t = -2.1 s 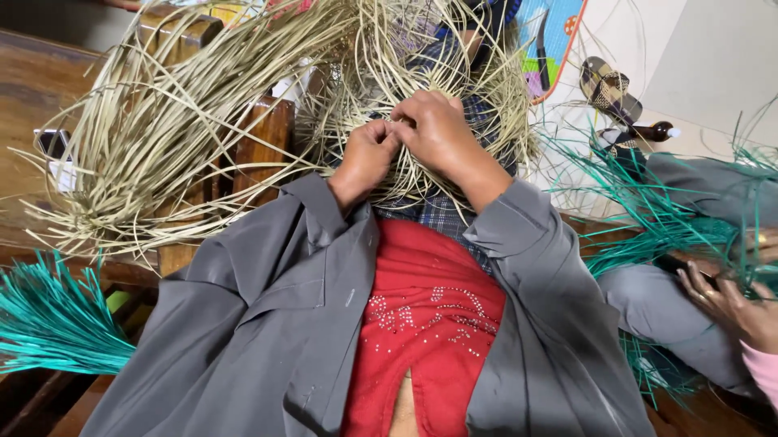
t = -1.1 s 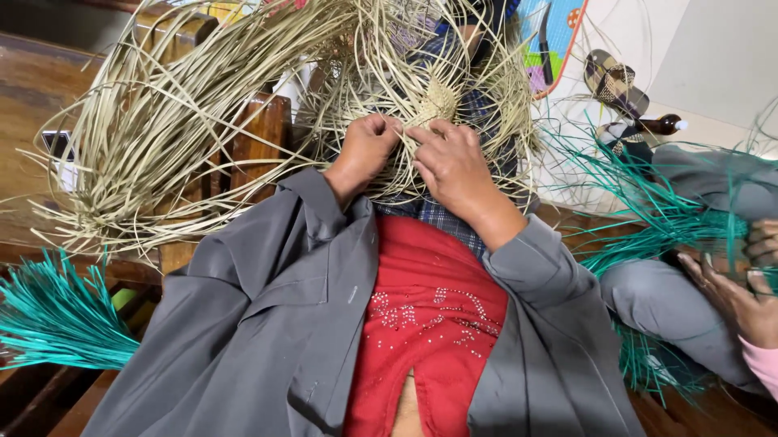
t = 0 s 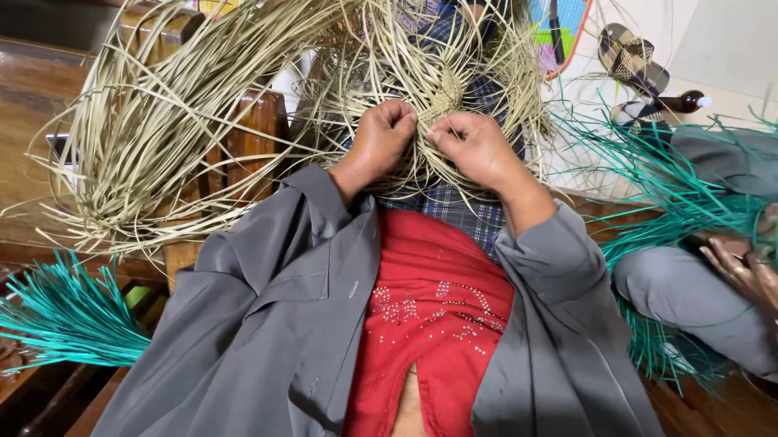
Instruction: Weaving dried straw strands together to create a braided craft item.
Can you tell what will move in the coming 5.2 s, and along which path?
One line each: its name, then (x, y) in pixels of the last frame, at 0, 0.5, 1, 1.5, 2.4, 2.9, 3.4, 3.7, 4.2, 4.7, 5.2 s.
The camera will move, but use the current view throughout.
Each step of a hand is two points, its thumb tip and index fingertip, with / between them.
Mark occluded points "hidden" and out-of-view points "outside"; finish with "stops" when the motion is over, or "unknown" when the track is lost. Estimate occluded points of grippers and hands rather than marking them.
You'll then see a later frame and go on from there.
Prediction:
woven straw piece with loose strands: (440, 100) (441, 115) (433, 114) (440, 105) (443, 107) (441, 106) (442, 115) stops
left hand: (413, 119)/(419, 121) (413, 127)/(415, 129) (415, 126)/(417, 131) (414, 120)/(419, 123) (425, 124)/(422, 133) (426, 123)/(425, 131) (423, 128)/(417, 140) (425, 130)/(426, 136) (424, 128)/(418, 140) (426, 129)/(414, 144) (424, 123)/(423, 135)
right hand: (438, 139)/(430, 131) (430, 108)/(422, 108) (420, 116)/(418, 107) (426, 141)/(428, 141) (437, 141)/(434, 145) (443, 139)/(437, 133) (442, 121)/(435, 119) (432, 119)/(432, 113) (435, 111)/(435, 109) (429, 123)/(430, 121) (424, 158)/(425, 151)

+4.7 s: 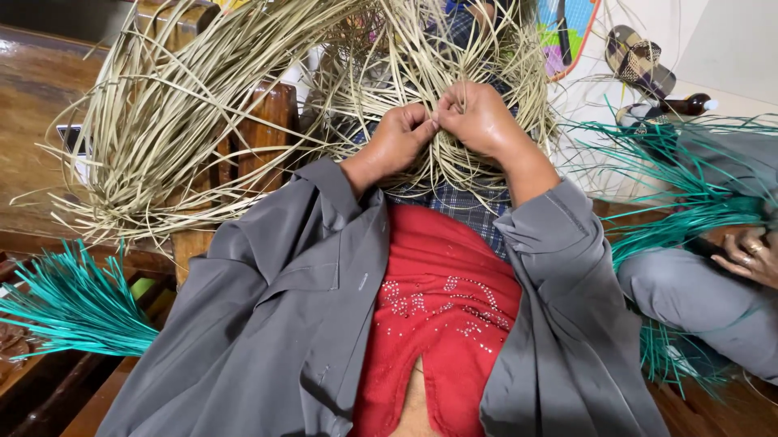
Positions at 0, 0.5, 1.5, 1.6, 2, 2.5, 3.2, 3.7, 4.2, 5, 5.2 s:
left hand: (436, 124)/(423, 138) (434, 117)/(432, 129) (433, 118)/(438, 121) (435, 120)/(440, 121) (430, 124)/(427, 134) (435, 124)/(432, 132) (432, 117)/(435, 123) (427, 118)/(427, 123) (437, 118)/(437, 121) (434, 121)/(434, 125) (435, 125)/(434, 128)
right hand: (439, 117)/(440, 115) (434, 152)/(435, 144) (453, 141)/(449, 137) (461, 135)/(450, 123) (453, 103)/(442, 85) (449, 105)/(449, 101) (442, 125)/(450, 126) (455, 133)/(450, 129) (447, 135)/(451, 134) (451, 112)/(448, 113) (443, 115)/(443, 107)

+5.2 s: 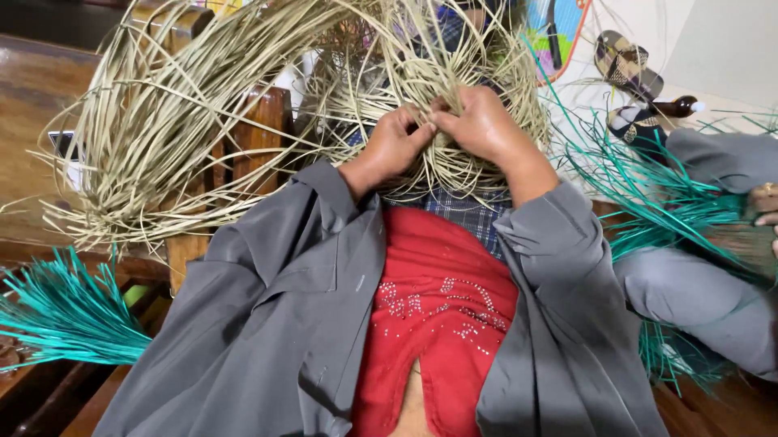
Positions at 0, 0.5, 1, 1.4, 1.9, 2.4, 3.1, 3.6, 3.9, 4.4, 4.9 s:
left hand: (430, 130)/(429, 133) (430, 129)/(434, 128) (427, 124)/(426, 130) (428, 123)/(427, 124) (434, 121)/(433, 121) (434, 126)/(435, 119) (435, 133)/(438, 116) (426, 128)/(423, 127) (431, 127)/(431, 121) (432, 121)/(431, 119) (427, 130)/(423, 130)
right hand: (438, 120)/(437, 113) (435, 121)/(434, 116) (442, 132)/(446, 134) (477, 121)/(477, 117) (441, 130)/(447, 147) (442, 138)/(443, 137) (439, 120)/(427, 116) (445, 102)/(434, 75) (436, 118)/(437, 112) (442, 132)/(444, 120) unknown

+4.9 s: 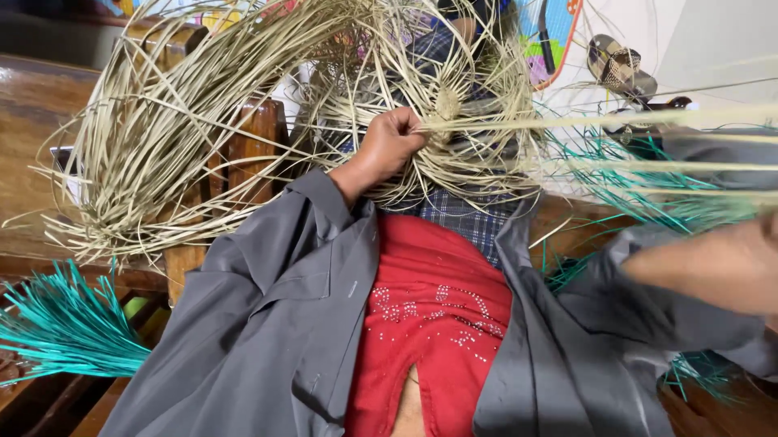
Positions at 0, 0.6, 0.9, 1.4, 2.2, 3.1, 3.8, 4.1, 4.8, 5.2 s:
woven straw piece with loose strands: (441, 114) (443, 114) (444, 113) (440, 122) (446, 117) (433, 118) (427, 113) (427, 111) (408, 117) (416, 105)
left hand: (423, 139)/(419, 139) (432, 131)/(422, 133) (436, 137)/(429, 138) (431, 152)/(429, 143) (413, 108)/(420, 138) (405, 134)/(401, 141) (386, 130)/(388, 137) (388, 129)/(391, 137) (388, 126)/(398, 130) (392, 123)/(397, 131)

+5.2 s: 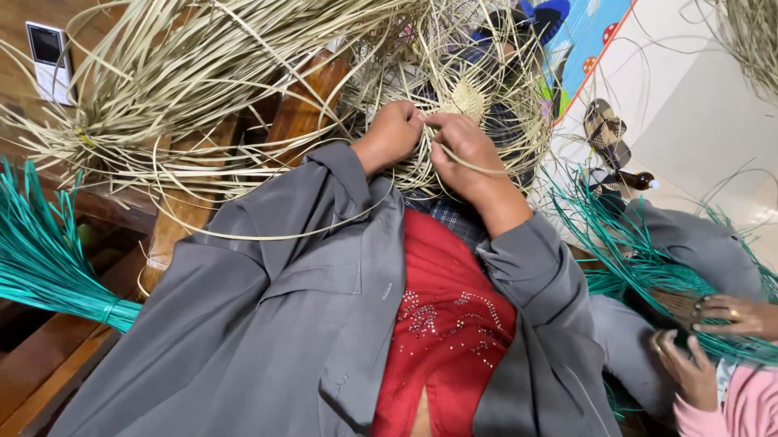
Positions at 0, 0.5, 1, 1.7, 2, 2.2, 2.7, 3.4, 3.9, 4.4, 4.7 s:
woven straw piece with loose strands: (457, 109) (456, 111) (456, 126) (462, 114) (465, 115) (464, 114) (461, 127) (470, 117) (476, 116) (473, 118) (470, 125)
left hand: (420, 118)/(421, 128) (420, 115)/(424, 124) (429, 121)/(428, 128) (436, 127)/(437, 133) (439, 131)/(440, 137) (440, 128)/(442, 132) (439, 135)/(438, 138) (443, 133)/(441, 138) (447, 129)/(445, 136) (451, 131)/(451, 137) (451, 140)/(446, 142)
right hand: (435, 142)/(439, 144) (434, 143)/(439, 147) (483, 117)/(471, 113) (450, 143)/(451, 146) (446, 145)/(448, 146) (455, 148)/(455, 144) (463, 121)/(453, 107) (454, 147)/(452, 145) (462, 148)/(459, 148) (463, 148)/(465, 145) (465, 125)/(462, 107)

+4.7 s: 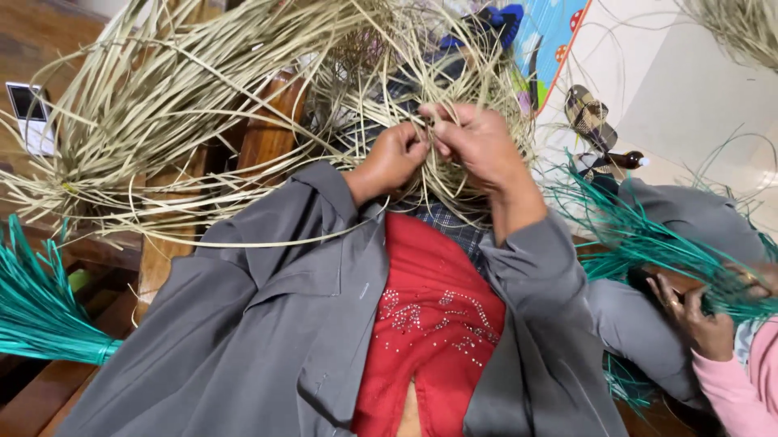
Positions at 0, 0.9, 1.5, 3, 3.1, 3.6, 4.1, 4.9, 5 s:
right hand: (436, 127)/(431, 110) (432, 143)/(435, 139) (437, 152)/(437, 154) (439, 133)/(439, 128) (434, 133)/(433, 127) (433, 130)/(435, 124) (428, 157)/(430, 154) (434, 156)/(437, 152) (439, 157)/(443, 155)

